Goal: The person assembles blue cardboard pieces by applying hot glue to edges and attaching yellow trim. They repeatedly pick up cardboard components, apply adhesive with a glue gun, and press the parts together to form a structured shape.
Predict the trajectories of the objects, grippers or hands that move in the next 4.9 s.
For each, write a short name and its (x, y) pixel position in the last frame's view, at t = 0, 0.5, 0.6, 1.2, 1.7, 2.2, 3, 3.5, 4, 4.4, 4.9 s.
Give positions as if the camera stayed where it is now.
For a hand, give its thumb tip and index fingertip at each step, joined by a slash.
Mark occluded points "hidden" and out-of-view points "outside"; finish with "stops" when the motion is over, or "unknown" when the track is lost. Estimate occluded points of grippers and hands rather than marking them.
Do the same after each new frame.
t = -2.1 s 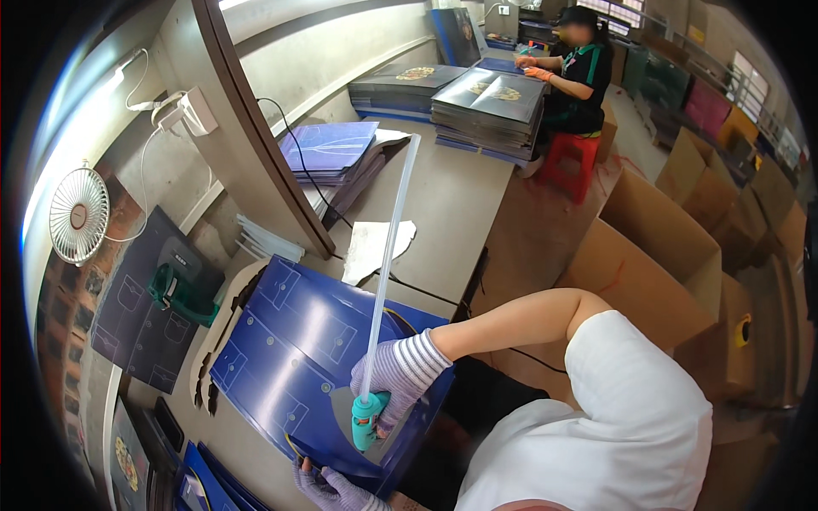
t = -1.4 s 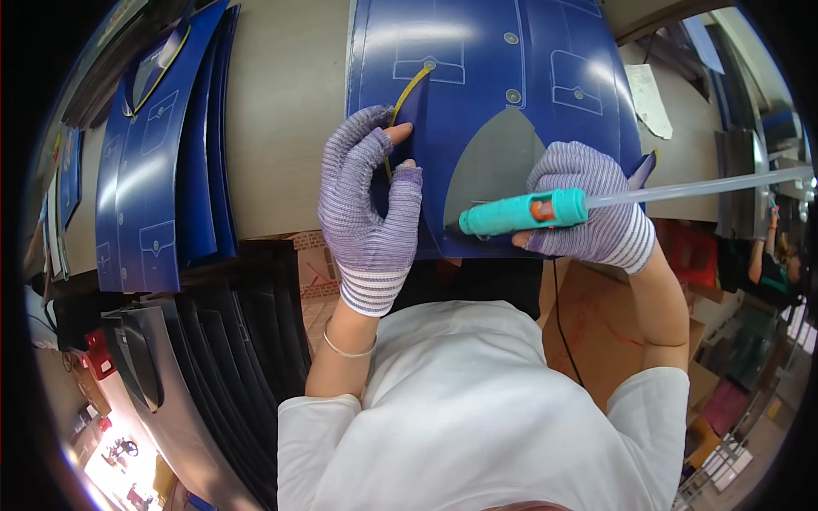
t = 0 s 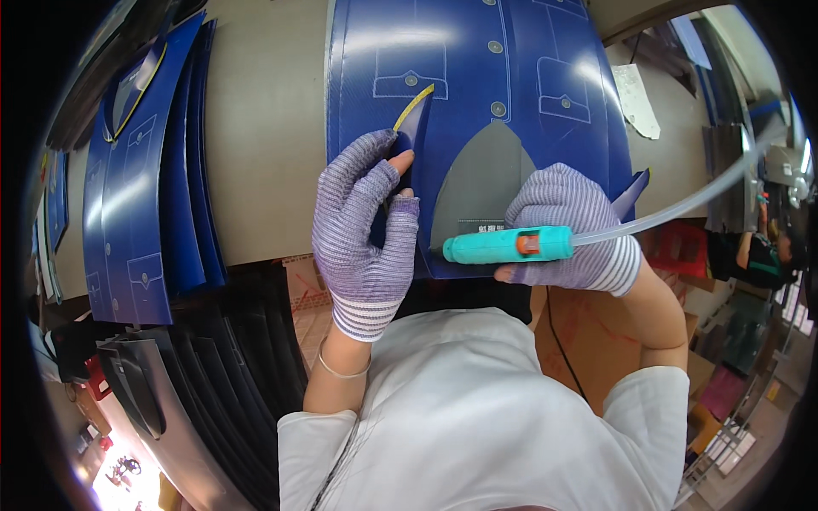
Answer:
teal hot glue gun: (510, 245) (511, 231) (533, 184) (573, 146) (571, 152) (574, 146) (588, 156) (604, 186) (609, 204) (604, 186) (613, 212)
yellow-trimmed blue collar strip: (405, 147) (410, 144) (410, 142) (413, 150) (439, 146) (458, 148) (464, 145) stops
left hand: (407, 190)/(408, 152) (407, 190)/(408, 152) (408, 192)/(408, 154) (406, 197)/(405, 158) (427, 207)/(435, 161) (433, 212)/(446, 166) (430, 203)/(447, 160) (436, 204)/(445, 160) (434, 200)/(444, 159) stops
right hand: (498, 259)/(516, 222) (503, 242)/(522, 218) (514, 207)/(537, 188) (540, 164)/(571, 163) (537, 171)/(568, 173) (545, 166)/(574, 164) (563, 176)/(591, 166) (575, 202)/(612, 201) (590, 220)/(612, 209) (584, 206)/(609, 190) (596, 238)/(618, 207)

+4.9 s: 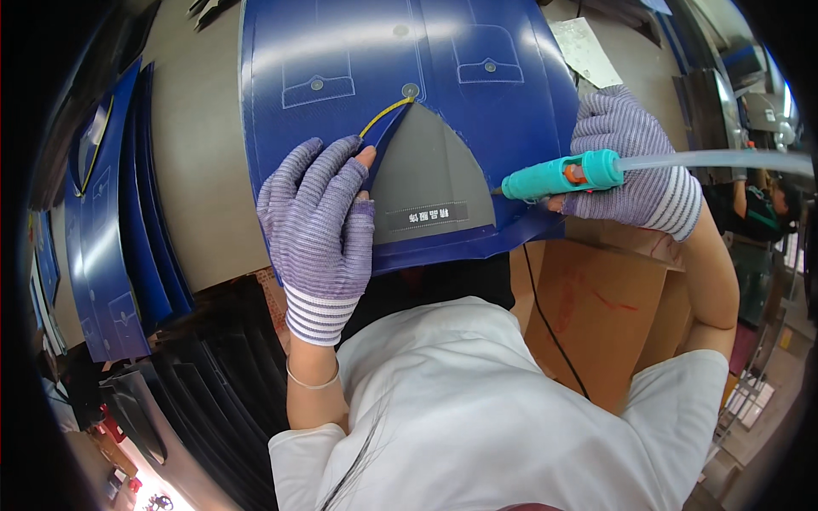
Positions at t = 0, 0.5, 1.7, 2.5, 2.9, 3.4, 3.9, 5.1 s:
teal hot glue gun: (562, 176) (553, 192) (615, 67) stops
yellow-trimmed blue collar strip: (380, 133) (383, 133) (372, 135) (437, 249) (433, 250) (435, 245) (446, 245) (463, 233)
left hand: (356, 197)/(364, 154) (359, 194)/(367, 153) (352, 198)/(360, 153) (359, 199)/(364, 156) (362, 202)/(364, 156) (380, 141)/(385, 120) (385, 140)/(387, 116) (412, 174)/(421, 149)
right hand: (552, 209)/(574, 171) (559, 218)/(562, 166) (618, 179)/(618, 159) (493, 176)/(485, 128) (488, 173)/(472, 128) (447, 120)/(442, 101) (446, 122)/(437, 97) (463, 129)/(460, 110)

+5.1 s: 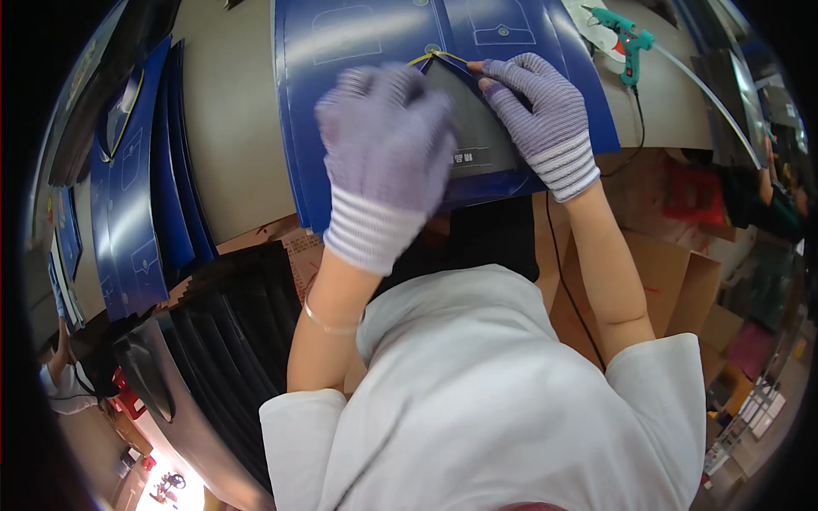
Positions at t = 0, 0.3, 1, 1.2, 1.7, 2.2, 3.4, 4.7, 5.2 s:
teal hot glue gun: (629, 38) (629, 38) (629, 38) (629, 38) (629, 38) (629, 38) (629, 38) (648, 29) (503, 124)
blue shirt-print cardboard panel: (437, 61) (437, 61) (437, 61) (437, 61) (440, 62) outside (122, 186) stops
yellow-trimmed blue collar strip: (486, 188) (504, 186) (454, 199) (457, 201) (534, 215) (639, 13) (103, 104) stops
blue shirt-print cardboard panel: hidden hidden hidden hidden (304, 152) (304, 152) (421, 38) (431, 46) (431, 46)
yellow-trimmed blue collar strip: hidden hidden hidden hidden hidden hidden outside (432, 61) (438, 69)
left hand: (434, 121)/(442, 97) (481, 201)/(487, 180) (402, 104)/(397, 84) (404, 110)/(398, 97) (452, 190)/(428, 172) (226, 228)/(230, 205) (284, 130)/(287, 105) (370, 133)/(374, 102) (378, 128)/(382, 97)
right hand: (482, 85)/(479, 69) (484, 88)/(477, 70) (472, 88)/(468, 69) (467, 91)/(464, 76) (581, 79)/(582, 57) unknown

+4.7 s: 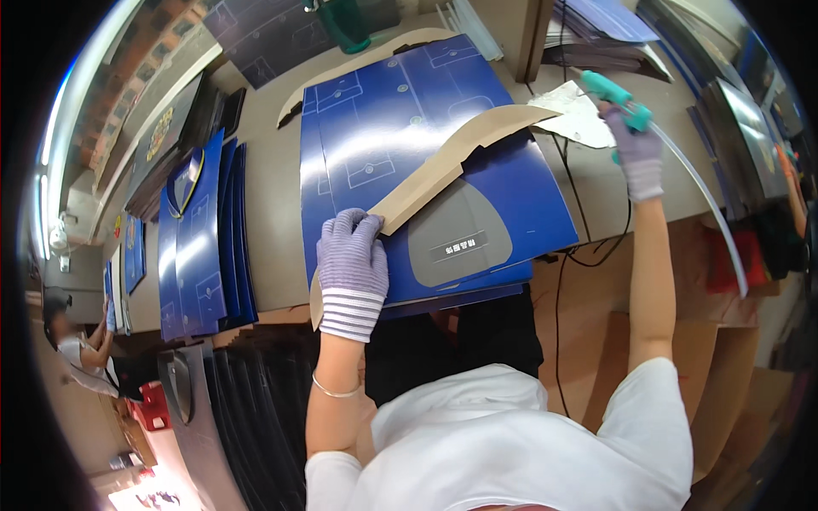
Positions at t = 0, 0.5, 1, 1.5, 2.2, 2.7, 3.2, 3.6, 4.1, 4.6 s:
teal hot glue gun: (619, 105) (459, 238) (463, 239) (458, 244) (503, 207) (481, 230) (471, 232) (518, 194) (514, 190) (622, 115)
yellow-trimmed blue collar strip: (422, 185) (425, 193) (425, 192) (425, 193) (423, 196) (424, 195) (424, 196) (423, 196) (425, 197) (398, 165)
right hand: (605, 107)/(602, 104) (447, 261)/(479, 250) (449, 261)/(480, 246) (447, 265)/(471, 244) (485, 224)/(518, 221) (468, 252)/(501, 240) (457, 253)/(493, 242) (504, 212)/(538, 208) (499, 211)/(534, 202) (609, 123)/(619, 121)

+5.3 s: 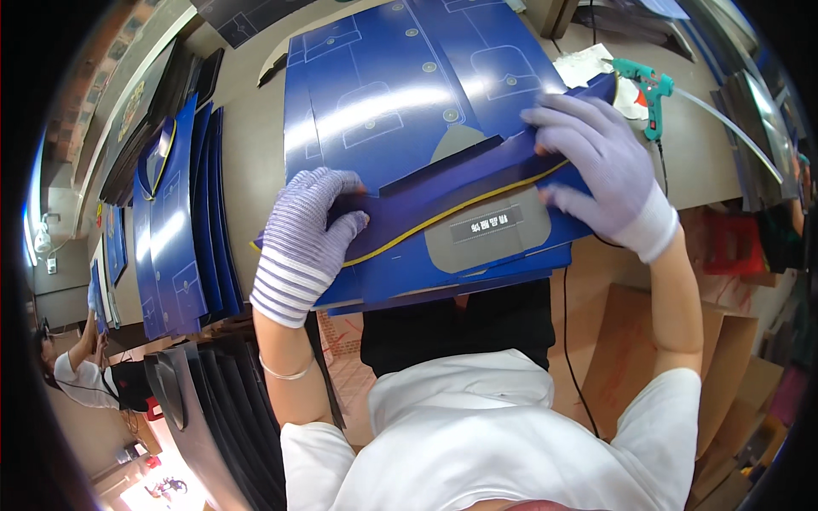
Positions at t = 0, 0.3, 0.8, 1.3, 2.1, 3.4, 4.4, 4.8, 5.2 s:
yellow-trimmed blue collar strip: (447, 189) (462, 195) (602, 84) (404, 179) (444, 293) (452, 273) (451, 270) (440, 274) (451, 272)
left hand: (352, 219)/(355, 188) (395, 240)/(381, 187) (418, 248)/(378, 184) (364, 276)/(338, 241) (378, 314)/(384, 302) (393, 299)/(397, 280) (401, 283)/(401, 278) (394, 278)/(391, 270) (395, 290)/(396, 280)
right hand: (549, 181)/(549, 145) (558, 176)/(547, 149) (629, 134)/(637, 117) (561, 183)/(556, 163) (534, 276)/(514, 267) (523, 272)/(506, 251) (521, 256)/(504, 254) (437, 284)/(411, 272) (516, 254)/(508, 252)

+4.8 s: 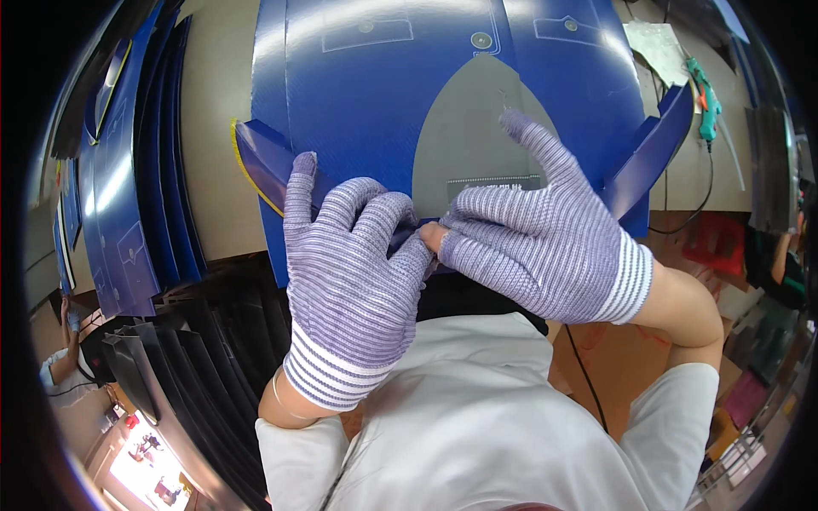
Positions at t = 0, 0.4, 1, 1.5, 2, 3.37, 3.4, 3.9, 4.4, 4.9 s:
blue shirt-print cardboard panel: (450, 79) (450, 79) (462, 48) (486, 33) stops
yellow-trimmed blue collar strip: (486, 243) (499, 241) (497, 225) (507, 214) (502, 212) (474, 229) (469, 230) (468, 226) (471, 231) (479, 248)
left hand: (420, 242)/(416, 231) (416, 255)/(422, 244) (342, 185)/(377, 165) (403, 142)/(392, 72) (415, 135)/(405, 70) (450, 81)/(425, 78) (450, 82)/(426, 78) (449, 81)/(423, 82) (443, 80)/(418, 76) (355, 142)/(343, 94)
right hand: (479, 255)/(448, 237) (578, 232)/(570, 227) (622, 156)/(599, 136) (599, 145)/(606, 71) (566, 130)/(565, 84) (490, 69)/(503, 71) (489, 70)/(501, 71) (482, 73)/(491, 71) (495, 55)/(509, 43) (695, 103)/(699, 119)

